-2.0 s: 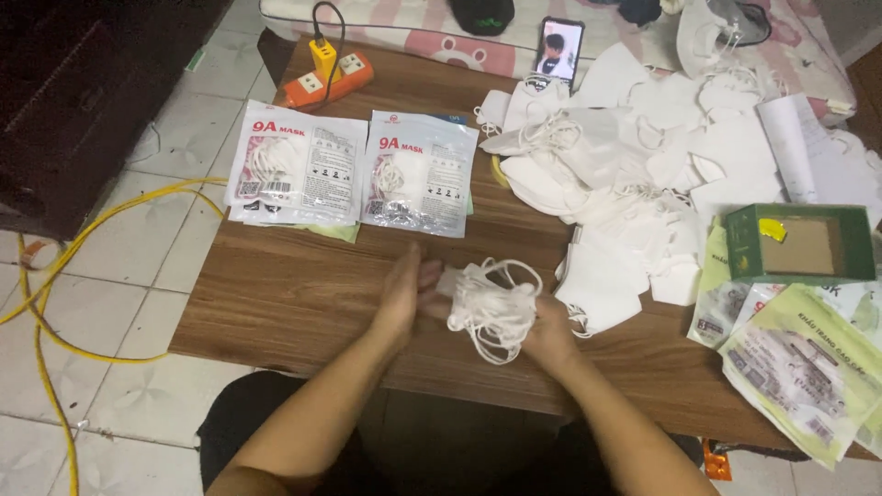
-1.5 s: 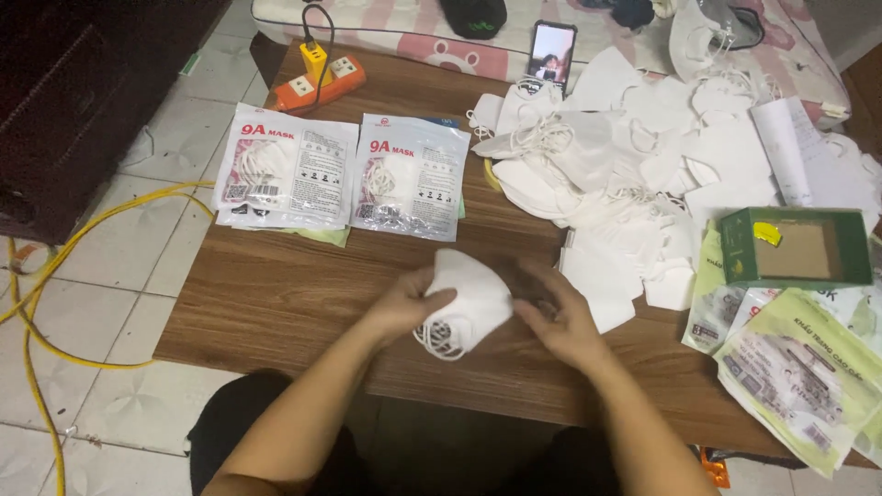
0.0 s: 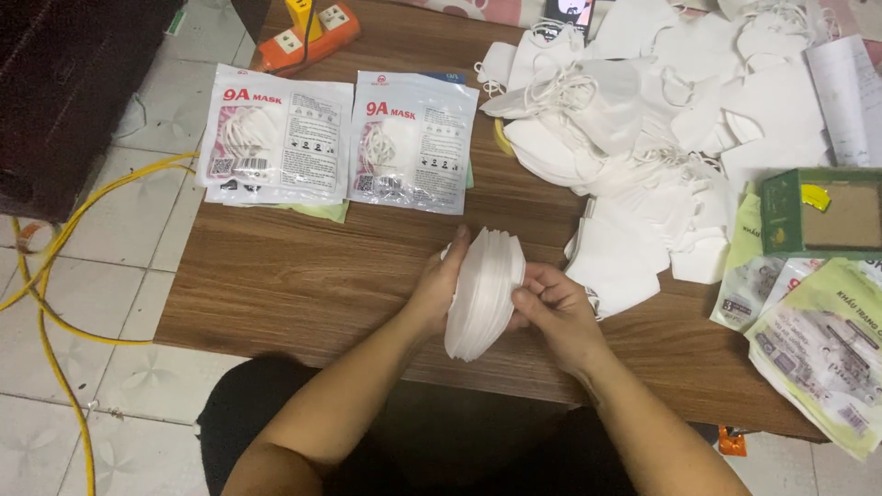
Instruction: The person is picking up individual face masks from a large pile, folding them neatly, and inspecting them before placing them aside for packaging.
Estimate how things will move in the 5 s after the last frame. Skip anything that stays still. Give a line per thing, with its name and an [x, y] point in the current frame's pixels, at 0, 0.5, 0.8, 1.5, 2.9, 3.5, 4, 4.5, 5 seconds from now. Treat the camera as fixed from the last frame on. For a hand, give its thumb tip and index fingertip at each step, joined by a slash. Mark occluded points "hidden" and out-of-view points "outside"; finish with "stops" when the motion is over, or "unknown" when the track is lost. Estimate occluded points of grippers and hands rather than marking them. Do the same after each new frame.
right hand: [517, 293]/[508, 269] [515, 303]/[514, 275] [519, 290]/[530, 236] [516, 298]/[517, 255] [521, 298]/[515, 273] [510, 304]/[513, 266] [520, 294]/[521, 255] [515, 292]/[524, 242] [500, 309]/[507, 267]

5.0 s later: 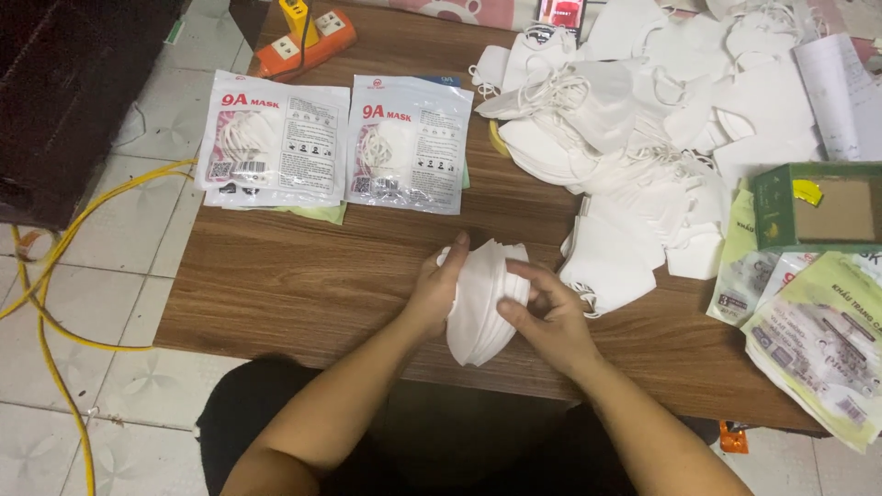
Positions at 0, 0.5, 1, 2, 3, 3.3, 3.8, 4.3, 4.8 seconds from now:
stack of white folded masks: [487, 300] [487, 301] [487, 300] [489, 265] [469, 245] [389, 191] [382, 177] [303, 172] [275, 199]
green mask packaging bag: [821, 350] [821, 350] [821, 350] [821, 350] [821, 350] [821, 350] outside [763, 339] [389, 312]
left hand: [465, 230]/[475, 260] [467, 232]/[475, 260] [466, 233]/[476, 258] [453, 282]/[465, 255] [446, 278]/[447, 256] [397, 219]/[388, 208] [391, 217]/[395, 202] [324, 213]/[322, 187] [293, 241]/[285, 226]
right hand: [497, 309]/[504, 268] [495, 308]/[503, 268] [507, 298]/[510, 264] [528, 272]/[534, 247] [564, 264]/[574, 238] [755, 301]/[774, 271] [829, 379]/[821, 356] [742, 283]/[767, 271] [396, 255]/[402, 248]

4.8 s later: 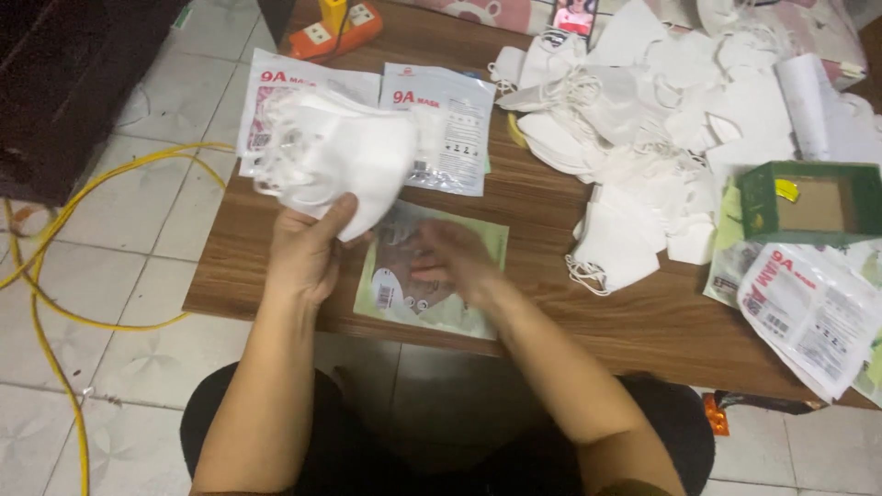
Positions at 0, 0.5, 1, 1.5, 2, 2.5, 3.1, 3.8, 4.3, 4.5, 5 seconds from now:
stack of white folded masks: [338, 158] [484, 262] [572, 213] [483, 259] [481, 265] [431, 285] [414, 269] [459, 306] [451, 202] [443, 131] [423, 117]
green mask packaging bag: [430, 270] [422, 268] [427, 259] [420, 263] [408, 270] [412, 287] [403, 256] [472, 292] [456, 174] [443, 116] [419, 106]
left hand: [351, 197]/[341, 186] [459, 277]/[452, 248] [489, 278]/[483, 234] [482, 267]/[462, 264] [437, 252]/[430, 240] [473, 284]/[477, 254] [484, 293]/[493, 256] [447, 255]/[453, 253] [377, 169]/[368, 168] [321, 156]/[293, 137] [370, 164]/[353, 143]
right hand: [429, 225]/[428, 224] [495, 277]/[491, 239] [568, 224]/[581, 206] [484, 267]/[484, 255] [481, 275]/[487, 263] [461, 296]/[456, 291] [463, 285]/[462, 271] [493, 289]/[486, 268] [471, 226]/[478, 216] [460, 148]/[490, 138] [565, 161]/[575, 147]

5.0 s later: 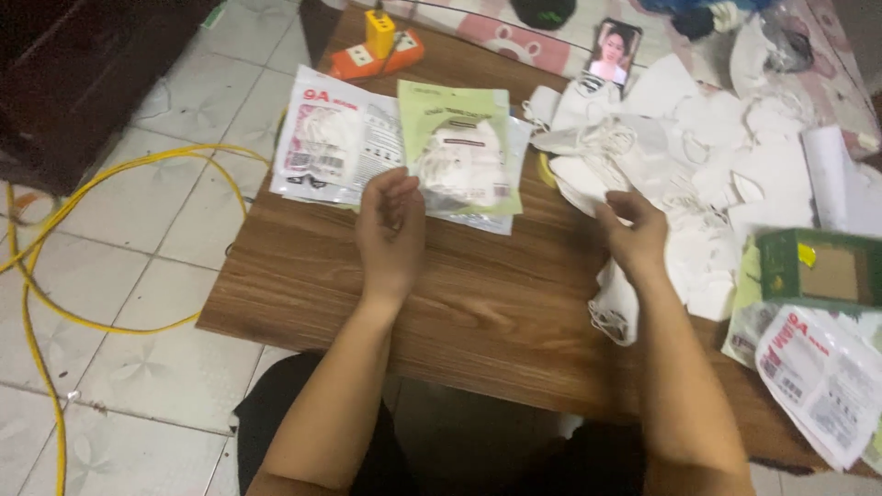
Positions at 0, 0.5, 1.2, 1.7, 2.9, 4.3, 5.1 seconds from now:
small bunch of white masks: [623, 296] [629, 281] [588, 321] [552, 289] [542, 287] [550, 299] [535, 296]
white folded mask: hidden hidden [668, 278] [627, 288] [583, 311] hidden hidden
white folded mask: hidden hidden hidden hidden [665, 273] [622, 289] [581, 317]
left hand: [421, 196]/[407, 174] [512, 247]/[511, 235] [566, 287]/[561, 269] [528, 258]/[533, 258] [538, 265]/[542, 264] stops
right hand: [600, 209]/[611, 197] [630, 278]/[644, 252] [585, 305]/[587, 296] [628, 289]/[639, 264] [583, 289]/[581, 283] [624, 288]/[635, 270] [577, 284]/[574, 289]

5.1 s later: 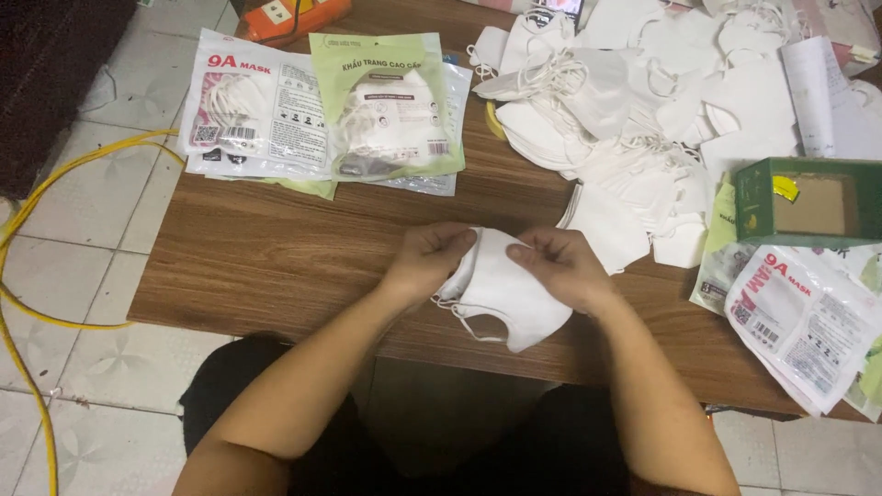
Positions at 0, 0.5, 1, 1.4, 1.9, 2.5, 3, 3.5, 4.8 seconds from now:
small bunch of white masks: [464, 273] [485, 287] [474, 261] [476, 270] [471, 258] [474, 285] [474, 274] [481, 268] [482, 272]
white folded mask: [609, 229] [609, 229] [609, 229] [585, 236] [536, 274] [490, 293] hidden hidden hidden
white folded mask: hidden hidden hidden hidden hidden [604, 235] [604, 235] [586, 233] [511, 276]
left hand: [469, 234]/[477, 234] [474, 241]/[482, 238] [469, 236]/[472, 231] [464, 234]/[469, 231] [457, 227]/[462, 224] [474, 238]/[481, 236] [459, 228]/[464, 223] [460, 228]/[462, 227] [483, 240]/[487, 236]
right hand: [513, 254]/[513, 258] [506, 254]/[509, 260] [587, 214]/[592, 204] [596, 223]/[610, 202] [553, 230]/[558, 218] [500, 247]/[506, 244] [488, 274]/[500, 269] [591, 230]/[614, 202] [519, 253]/[527, 239]

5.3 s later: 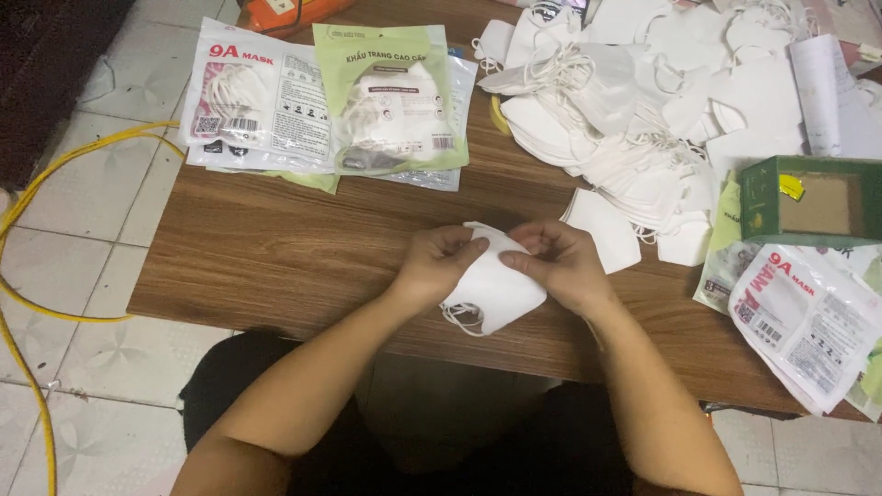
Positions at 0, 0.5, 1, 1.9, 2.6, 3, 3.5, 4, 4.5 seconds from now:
small bunch of white masks: [491, 281] [492, 280] [494, 272] [477, 260] [480, 273] [482, 263] [479, 260] [465, 248] [459, 267]
white folded mask: [604, 227] [604, 227] [583, 232] [571, 231] [501, 276] hidden hidden hidden hidden
few white folded masks: hidden hidden hidden hidden [573, 229] [573, 229] [565, 234] [554, 251] [501, 266]
left hand: [482, 241]/[481, 242] [480, 240]/[479, 238] [473, 238]/[487, 227] [458, 229]/[475, 221] [476, 229]/[478, 227] [465, 218]/[471, 223] [457, 218]/[464, 221] [445, 214]/[449, 215] [468, 228]/[473, 229]
right hand: [504, 262]/[514, 239] [504, 255]/[515, 235] [596, 242]/[619, 213] [593, 214]/[594, 194] [512, 249]/[506, 247] [575, 218]/[584, 203] [587, 213]/[593, 202] [580, 213]/[584, 207] [529, 230]/[536, 225]

